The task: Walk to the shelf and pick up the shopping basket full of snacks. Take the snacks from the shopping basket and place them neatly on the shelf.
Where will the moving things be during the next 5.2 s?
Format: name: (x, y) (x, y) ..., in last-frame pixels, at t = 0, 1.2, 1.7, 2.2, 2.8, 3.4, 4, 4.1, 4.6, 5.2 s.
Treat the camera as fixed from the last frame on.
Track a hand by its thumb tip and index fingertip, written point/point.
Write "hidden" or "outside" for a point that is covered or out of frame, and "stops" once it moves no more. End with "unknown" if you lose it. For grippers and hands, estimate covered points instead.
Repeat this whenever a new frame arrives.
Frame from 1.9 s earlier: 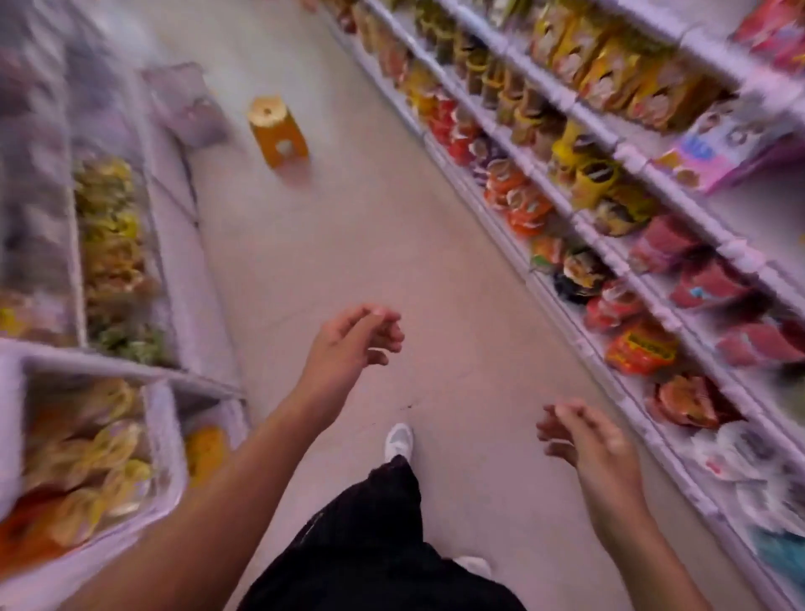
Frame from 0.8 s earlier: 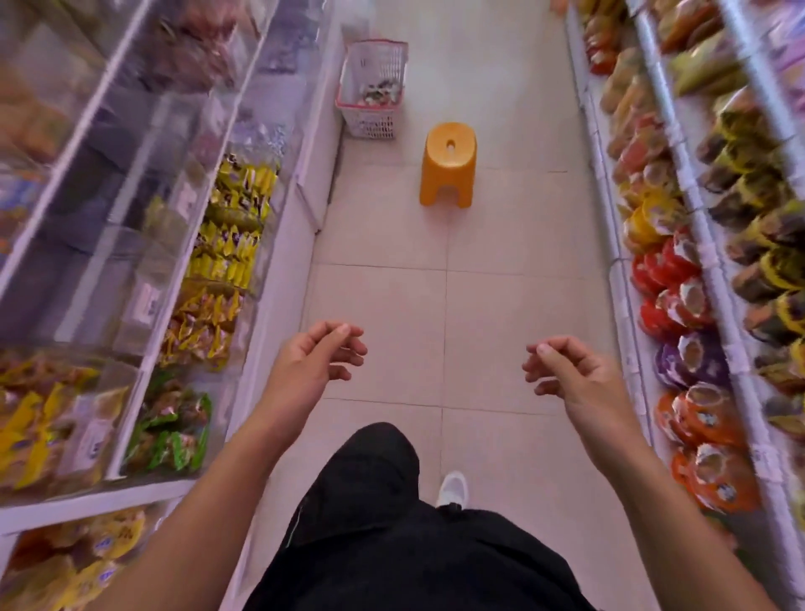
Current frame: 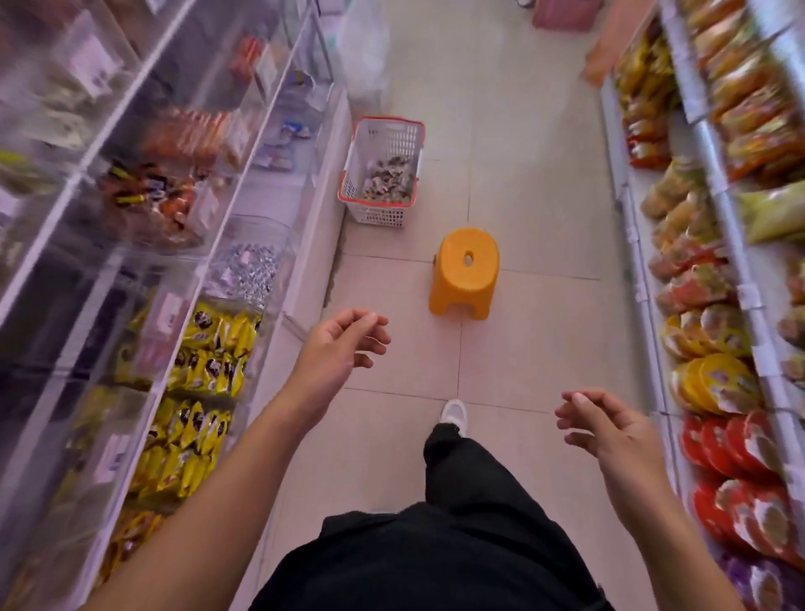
white shopping basket with red handles: (382, 170) (382, 170) (382, 170) (382, 170) (377, 201) (369, 265) (364, 263) stops
left hand: (371, 318)/(385, 325) (316, 20)/(324, 15) (293, 25)/(302, 15) (324, 141)/(331, 134) (332, 249)/(343, 254) (341, 304)/(353, 308) (338, 284)/(332, 298) (327, 256)/(319, 265) (297, 212)/(290, 214) (317, 212)/(314, 217)
right hand: (579, 395)/(562, 395) (442, 33)/(433, 36) (383, 5)/(378, 9) (362, 128)/(359, 126) (353, 241)/(362, 245) (349, 205)/(356, 208) (351, 206)/(350, 204) (338, 202)/(326, 195) (305, 190)/(302, 191) (325, 190)/(329, 190)

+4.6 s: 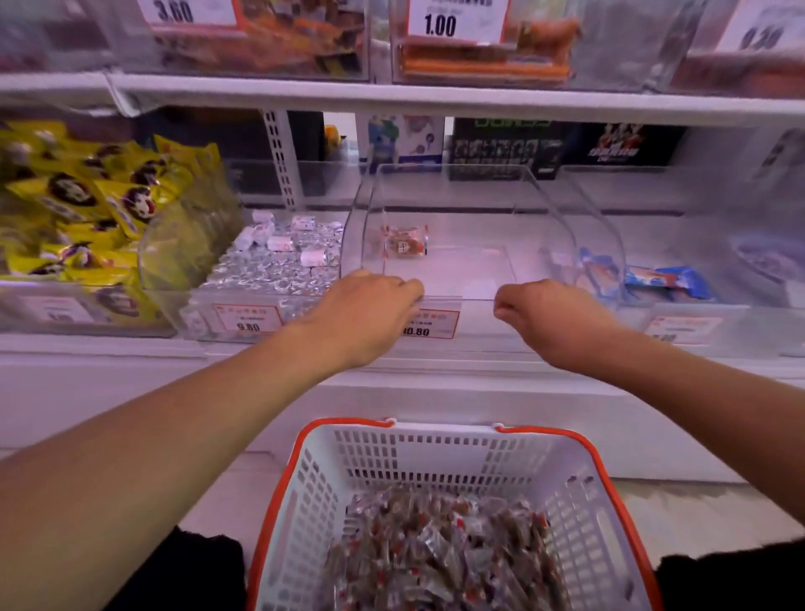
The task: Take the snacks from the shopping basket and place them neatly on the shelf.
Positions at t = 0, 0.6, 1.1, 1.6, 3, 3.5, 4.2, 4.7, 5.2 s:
clear plastic bin with 10.80 price tag: (468, 258) (474, 288) stops
bunch of clear-wrapped brown snacks: hidden hidden hidden hidden (400, 588) (398, 527) (444, 397) (446, 386) (441, 335)
left hand: (418, 301)/(415, 292) (408, 332)/(403, 337) (408, 340)/(407, 302) (360, 546)/(338, 504) (363, 583)/(346, 578) (381, 523)/(388, 503) (445, 418)/(479, 370) (463, 392)/(456, 309) (443, 354)/(444, 260)
right hand: (501, 310)/(499, 309) (510, 345)/(516, 360) (504, 352)/(497, 328) (487, 608)/(488, 568) outside/(425, 599) (408, 540)/(400, 522) (460, 416)/(453, 376) (480, 388)/(443, 390) (465, 355)/(430, 355)

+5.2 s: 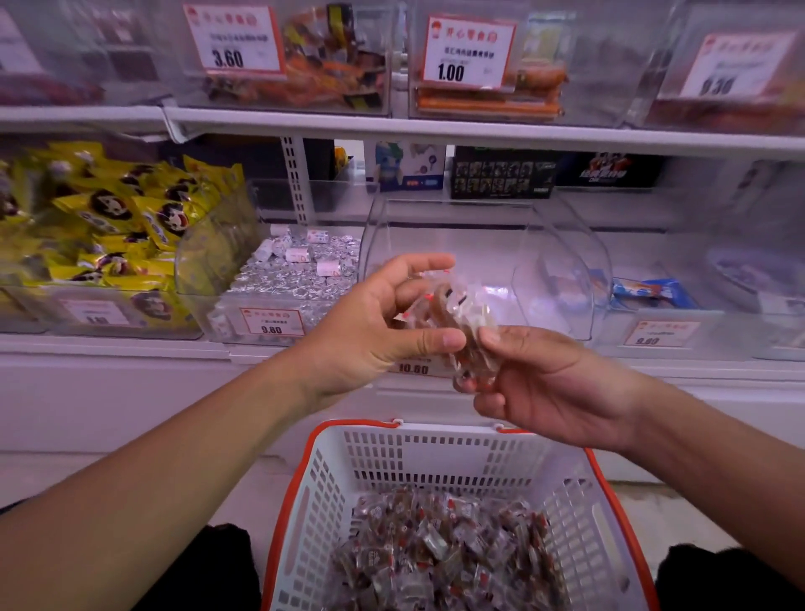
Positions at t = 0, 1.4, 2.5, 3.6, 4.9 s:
bunch of clear-wrapped brown snacks: (455, 328) (409, 288) hidden hidden (407, 279)
bunch of clear-wrapped brown snacks: hidden hidden hidden (449, 579) (460, 408)
left hand: (457, 343)/(456, 266) (382, 276)/(360, 276) outside outside/(424, 598) (451, 396)/(481, 412)
right hand: (476, 341)/(446, 345) (413, 265)/(441, 259) outside (499, 551)/(493, 536) (492, 398)/(472, 364)

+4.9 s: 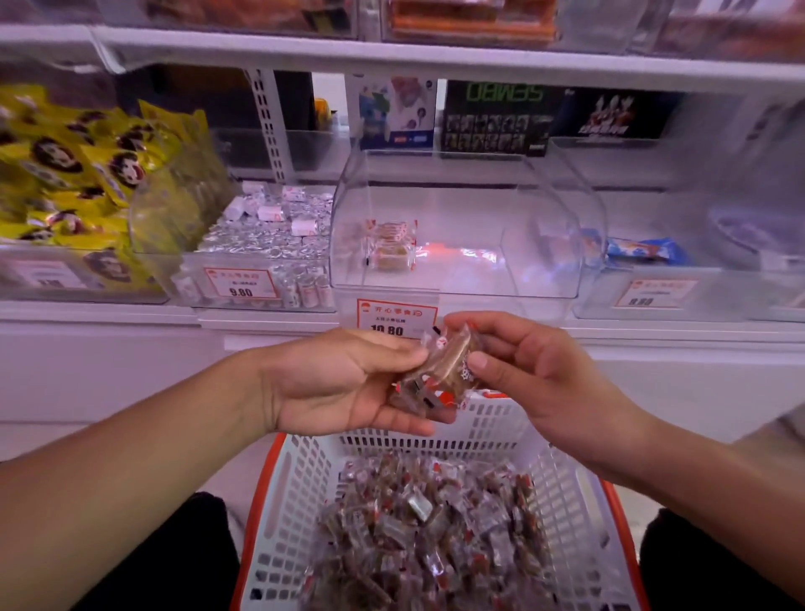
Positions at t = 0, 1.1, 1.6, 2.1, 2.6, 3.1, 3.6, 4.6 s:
bunch of clear-wrapped brown snacks: (436, 372) (389, 246) (391, 263) stops
left hand: (426, 358)/(460, 375) (349, 229)/(327, 263) (349, 257)/(330, 282) (346, 256)/(330, 281) (367, 249)/(339, 280) (352, 488)/(331, 486) (374, 606)/(373, 571) (408, 430)/(410, 413)
right hand: (471, 360)/(450, 325) (392, 245)/(403, 248) (393, 275)/(401, 252) (386, 277)/(407, 254) (387, 260)/(414, 236) (410, 535)/(400, 506) (419, 598)/(431, 571) (456, 414)/(464, 409)

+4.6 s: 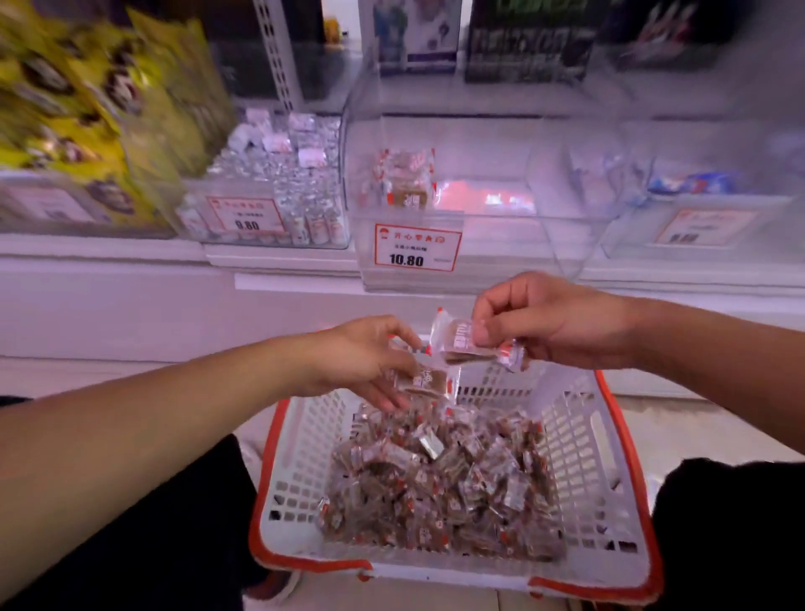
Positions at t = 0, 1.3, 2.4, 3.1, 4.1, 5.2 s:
bunch of clear-wrapped brown snacks: (453, 357) (445, 178) (403, 208) (400, 197) stops
left hand: (420, 367)/(423, 351) (448, 168)/(432, 127) (362, 155)/(343, 198) (344, 371)/(325, 373) (379, 537)/(380, 517) (418, 462)/(407, 455)
right hand: (471, 348)/(480, 343) (441, 221)/(447, 186) (391, 216)/(397, 215) (384, 375)/(382, 368) (494, 521)/(486, 513) (452, 451)/(457, 480)

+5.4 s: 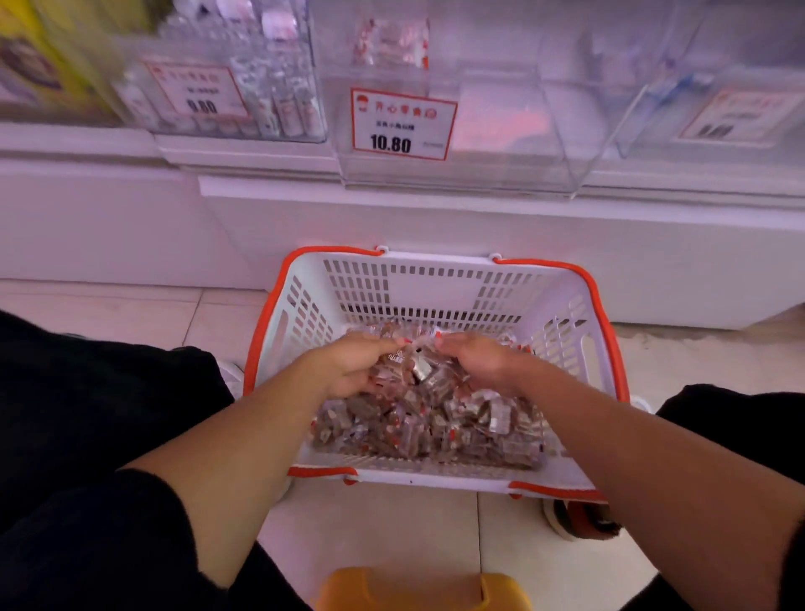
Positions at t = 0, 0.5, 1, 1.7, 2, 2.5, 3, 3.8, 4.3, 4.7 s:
clear plastic bin with 10.80 price tag: (478, 88) (478, 88) (478, 88) (478, 88) (498, 93) (487, 84) (472, 69) (463, 137) stops
bunch of clear-wrapped brown snacks: (415, 363) (430, 228) (448, 204) (468, 66) (421, 87) (402, 157) (396, 159) (386, 111) hidden hidden
left hand: (408, 344)/(412, 354) (420, 167)/(450, 195) (457, 172)/(488, 184) outside outside outside/(301, 1) outside/(296, 1) (328, 370)/(325, 360) (364, 424)/(334, 373) unknown
right hand: (433, 337)/(422, 357) (460, 234)/(448, 170) (449, 192)/(452, 96) (455, 35)/outside (415, 47)/(422, 27) (388, 121)/(377, 46) (377, 117)/(399, 54) (458, 387)/(455, 367) (483, 438)/(493, 410) (444, 436)/(447, 409)

